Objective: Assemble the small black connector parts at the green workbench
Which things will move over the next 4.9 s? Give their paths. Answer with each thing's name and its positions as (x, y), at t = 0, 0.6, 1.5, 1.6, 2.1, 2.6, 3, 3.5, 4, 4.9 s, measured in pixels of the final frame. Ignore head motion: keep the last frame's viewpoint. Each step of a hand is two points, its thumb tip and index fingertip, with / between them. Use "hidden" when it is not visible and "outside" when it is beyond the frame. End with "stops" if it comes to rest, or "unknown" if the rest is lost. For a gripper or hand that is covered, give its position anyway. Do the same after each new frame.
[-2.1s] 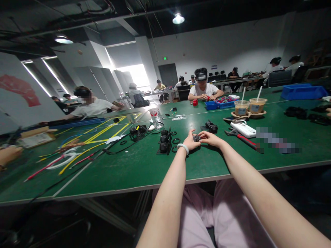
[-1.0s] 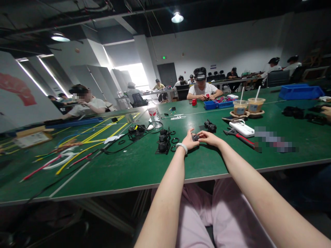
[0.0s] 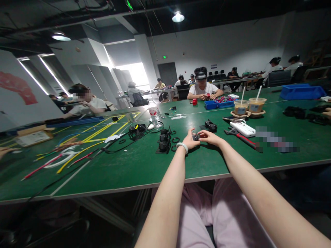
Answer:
right hand: (200, 141)/(198, 135) (201, 142)/(198, 135) (226, 119)/(226, 120) stops

